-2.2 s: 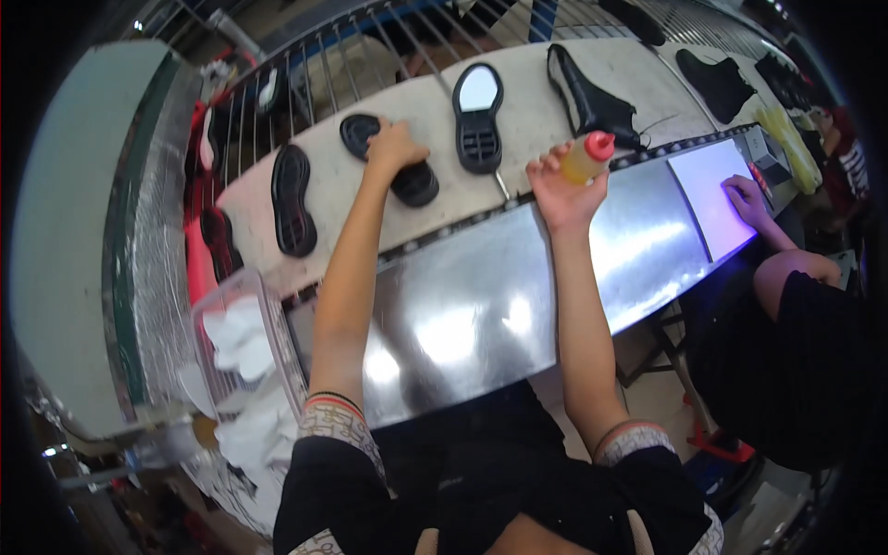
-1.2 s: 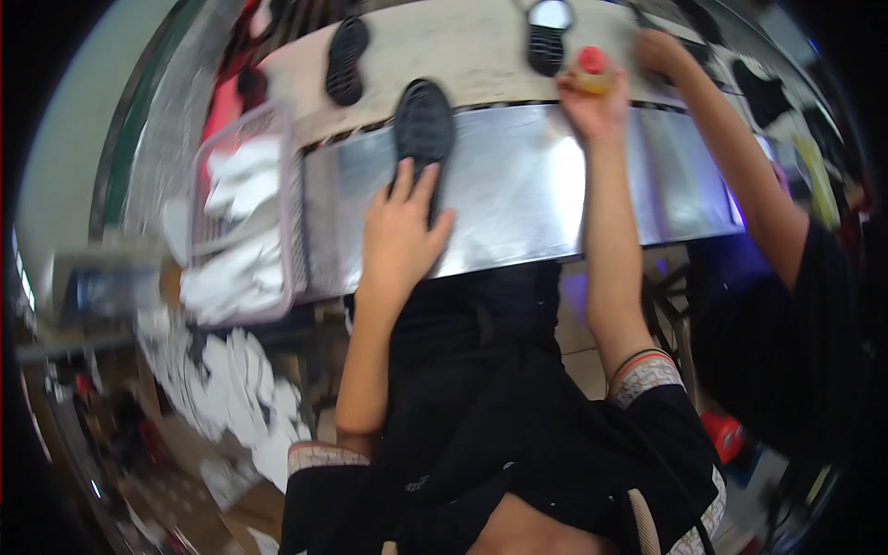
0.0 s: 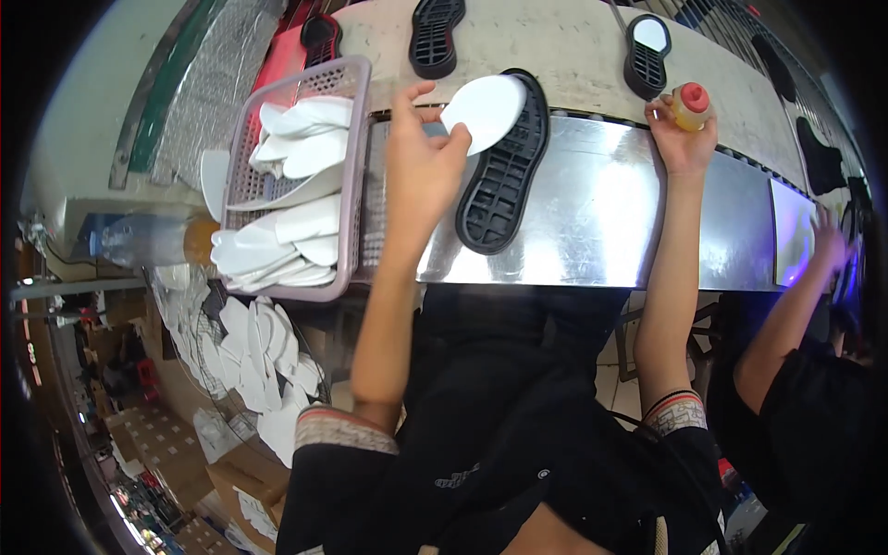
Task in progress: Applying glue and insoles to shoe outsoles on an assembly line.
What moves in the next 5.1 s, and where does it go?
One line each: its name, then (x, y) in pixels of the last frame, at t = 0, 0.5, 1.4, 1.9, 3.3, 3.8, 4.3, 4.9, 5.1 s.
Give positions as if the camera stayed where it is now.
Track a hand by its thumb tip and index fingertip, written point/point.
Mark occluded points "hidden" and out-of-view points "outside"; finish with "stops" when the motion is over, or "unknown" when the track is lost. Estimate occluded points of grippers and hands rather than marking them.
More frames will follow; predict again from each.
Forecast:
glue squeeze bottle with red cap: (690, 108) (675, 107) (586, 131) (605, 26) (680, 99) stops
black rubber outsole: (502, 164) (502, 164) (502, 164) (502, 164) (502, 164) (502, 164) (502, 164) (517, 153) (520, 144)
white forefoot insole pad: (484, 112) (545, 59) (469, 139) (498, 197) (573, 103) (562, 103) (559, 99) (537, 101) (538, 94)
left hand: (466, 126)/(435, 89) (511, 79)/(494, 62) (492, 108)/(552, 109) (509, 160)/(577, 150) (528, 112)/(494, 86) (508, 137)/(499, 106) (519, 147)/(520, 106) (538, 242)/(509, 195) (527, 234)/(525, 184)
right hand: (704, 106)/(676, 90) (701, 96)/(677, 88) (599, 125)/(593, 66) (597, 10)/outside (697, 105)/(675, 85) stops

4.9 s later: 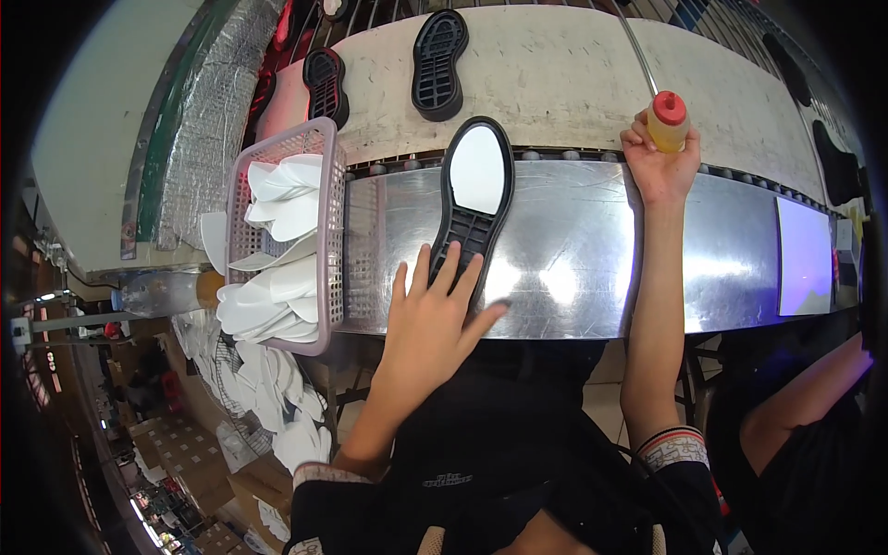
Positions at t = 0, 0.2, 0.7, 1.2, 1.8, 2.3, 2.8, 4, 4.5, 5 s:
glue squeeze bottle with red cap: (667, 122) (668, 123) (673, 126) (672, 128) (678, 123) (672, 120) (663, 119) (666, 124) (674, 126) (691, 111)
black rubber outsole: (472, 215) (475, 204) (517, 137) (500, 172) (487, 236) (486, 237) (500, 212) outside stops
black rubber outsole: (438, 64) (438, 64) (438, 64) (438, 64) (438, 64) (438, 64) (438, 64) (459, 56) (491, 168) (485, 243)
white forefoot insole pad: (477, 168) (478, 160) (536, 103) (522, 131) (515, 197) (513, 198) (519, 172) outside stops
left hand: (500, 302)/(473, 252) (494, 290)/(487, 241) (544, 92)/(537, 87) (521, 143)/(520, 120) (495, 228)/(501, 194) (499, 215)/(517, 182) (485, 284)/(486, 235) (489, 80)/(459, 49) (482, 212)/(481, 168) (406, 340)/(405, 315)
right hand: (685, 124)/(658, 107) (686, 125)/(657, 107) (688, 130)/(665, 111) (689, 132)/(660, 111) (692, 129)/(662, 106) (690, 129)/(661, 105) (692, 124)/(666, 106) (692, 133)/(670, 115) (691, 132)/(671, 111) (709, 119)/(686, 95)

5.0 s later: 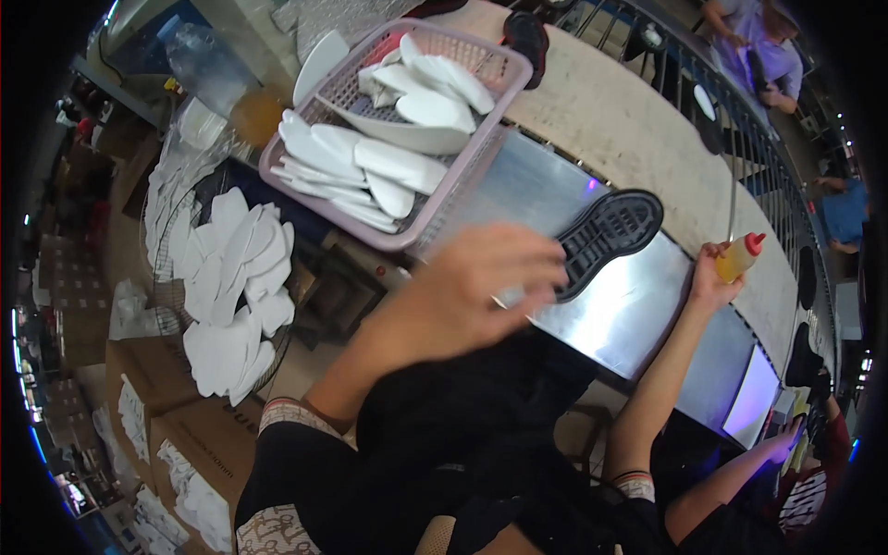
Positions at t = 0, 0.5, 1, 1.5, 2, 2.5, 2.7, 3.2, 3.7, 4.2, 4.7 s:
glue squeeze bottle with red cap: (737, 258) (740, 263) (737, 254) (719, 237) (689, 229) (666, 224) (670, 229) (718, 229) (700, 244) stops
white forefoot insole pad: (400, 165) (497, 181) (601, 208) (635, 206) (610, 181) (624, 185) (625, 200) (640, 225) (644, 230) (636, 227) (633, 222)
left hand: (533, 289)/(551, 266) (423, 176)/(429, 163) (579, 143)/(595, 118) (637, 200)/(641, 172) (619, 155)/(631, 158) (637, 155)/(651, 181) (641, 167)/(651, 193) (664, 197)/(669, 213) (658, 227)/(646, 191) (636, 236)/(646, 194) (589, 237)/(615, 217)
right hand: (744, 270)/(740, 246) (746, 279)/(742, 253) (745, 272)/(736, 248) (745, 253)/(733, 242) (703, 228)/(724, 210) (666, 220)/(695, 199) (671, 222)/(698, 201) (736, 231)/(744, 236) (727, 251)/(720, 255) stops

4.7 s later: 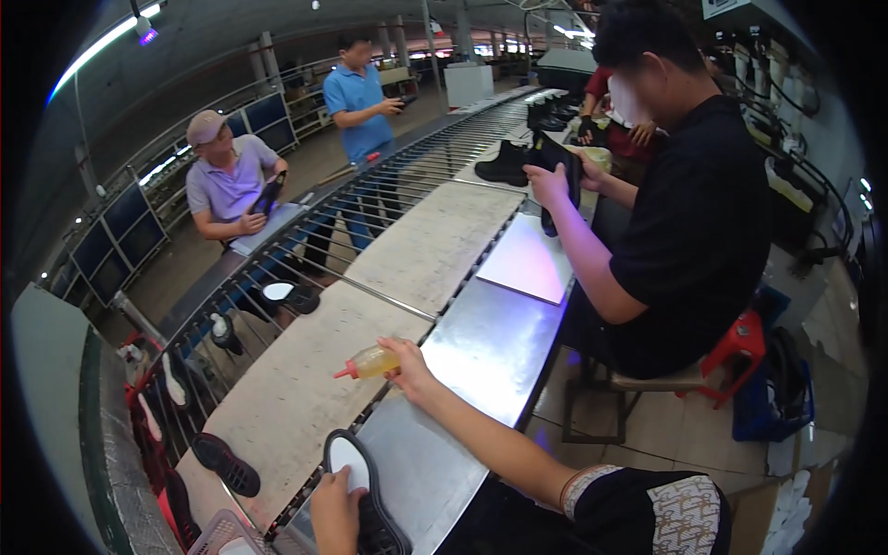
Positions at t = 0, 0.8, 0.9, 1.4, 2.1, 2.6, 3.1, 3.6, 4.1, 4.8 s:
glue squeeze bottle with red cap: (372, 364) (375, 360) (377, 359) (384, 347) (399, 334) (395, 337) (402, 326) (408, 325) (398, 328) (390, 334)
black rubber outsole: (368, 499) (368, 499) (368, 499) (368, 499) (368, 499) (368, 499) (368, 499) (313, 463) (288, 400) (288, 400)
black rubber outsole: (226, 463) (226, 463) (226, 463) (226, 463) (226, 463) (226, 463) (226, 463) (226, 463) (234, 456) (248, 477)
white forefoot insole pad: (348, 463) (352, 472) (353, 471) (348, 473) (343, 474) (344, 474) (344, 474) (300, 442) (272, 379) (272, 379)
left hand: (364, 496)/(347, 471) (362, 505)/(337, 461) (361, 498)/(341, 463) (345, 495)/(344, 468) (347, 496)/(339, 471) (319, 480)/(327, 478) (316, 509)/(316, 516) (371, 475)/(348, 461) (274, 434)/(241, 435) (273, 465)/(266, 478)
right hand: (379, 337)/(385, 344) (386, 336)/(388, 347) (389, 337)/(389, 346) (399, 331)/(393, 345) (417, 328)/(392, 333) (412, 330)/(386, 336) (424, 315)/(403, 319) (421, 320)/(397, 329) (410, 323)/(388, 333) (405, 323)/(385, 337)

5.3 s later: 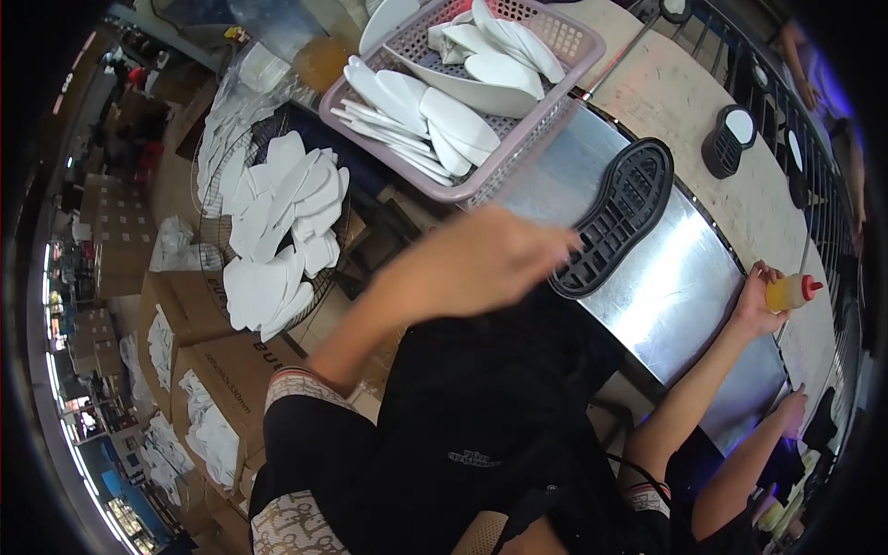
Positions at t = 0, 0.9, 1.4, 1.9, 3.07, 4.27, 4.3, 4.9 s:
glue squeeze bottle with red cap: (790, 293) (788, 287) (784, 282) (785, 279) (723, 234) (749, 228) (751, 228) (742, 227)
white forefoot insole pad: (401, 96) (383, 99) (601, 140) (652, 178) (671, 196) (637, 188) stops
left hand: (553, 248)/(556, 210) (378, 95)/(353, 80) (586, 84)/(608, 73) (666, 171)/(683, 147) (692, 162)/(705, 186) (661, 170)/(652, 135) (659, 169)/(649, 135) (656, 172)/(644, 145)
right hand: (789, 304)/(786, 279) (788, 298)/(784, 273) (786, 299)/(783, 271) (795, 292)/(780, 261) (741, 240)/(754, 206) (773, 239)/(766, 240) (773, 238)/(766, 239) (765, 234)/(757, 232)

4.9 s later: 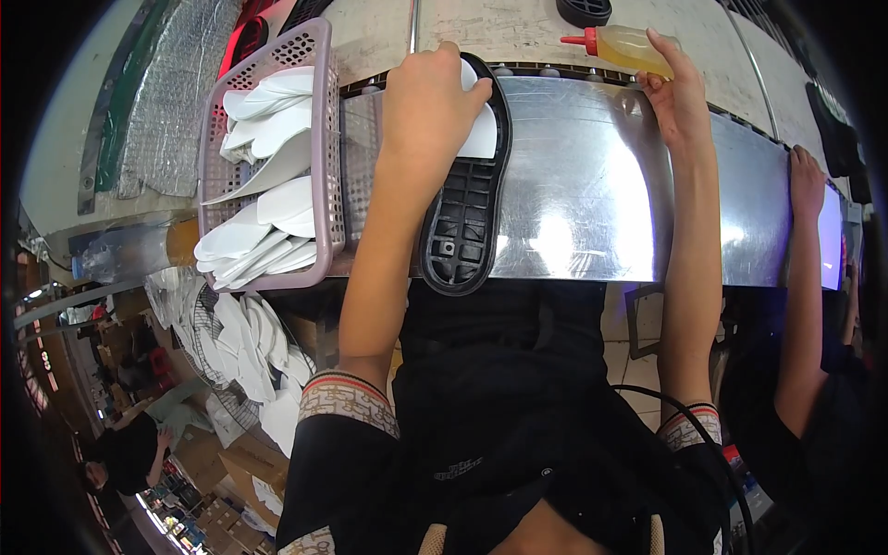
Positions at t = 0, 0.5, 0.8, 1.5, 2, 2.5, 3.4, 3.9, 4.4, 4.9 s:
glue squeeze bottle with red cap: (627, 49) (626, 47) (628, 52) (655, 61) (637, 55) (641, 55) (644, 16) (658, 13) (660, 22) (658, 30)
white forefoot insole pad: (477, 117) (476, 112) (484, 122) (488, 109) (491, 102) (491, 104) hidden hidden hidden (469, 91)
left hand: (483, 82)/(449, 69) (483, 79)/(450, 62) (488, 89)/(452, 76) (511, 96)/(483, 73) (506, 127)/(472, 74) (487, 151)/(488, 82) (543, 84)/(518, 52) (536, 23)/(506, 22) (511, 83)/(505, 76) (505, 151)/(497, 149)
right hand: (654, 35)/(648, 39) (651, 32)/(646, 38) (654, 37)/(649, 42) (679, 55)/(660, 43) (670, 42)/(654, 41) (670, 43)/(656, 41) (672, 15)/(631, 1) (678, 17)/outside (682, 25)/(645, 9) (678, 34)/(642, 16)

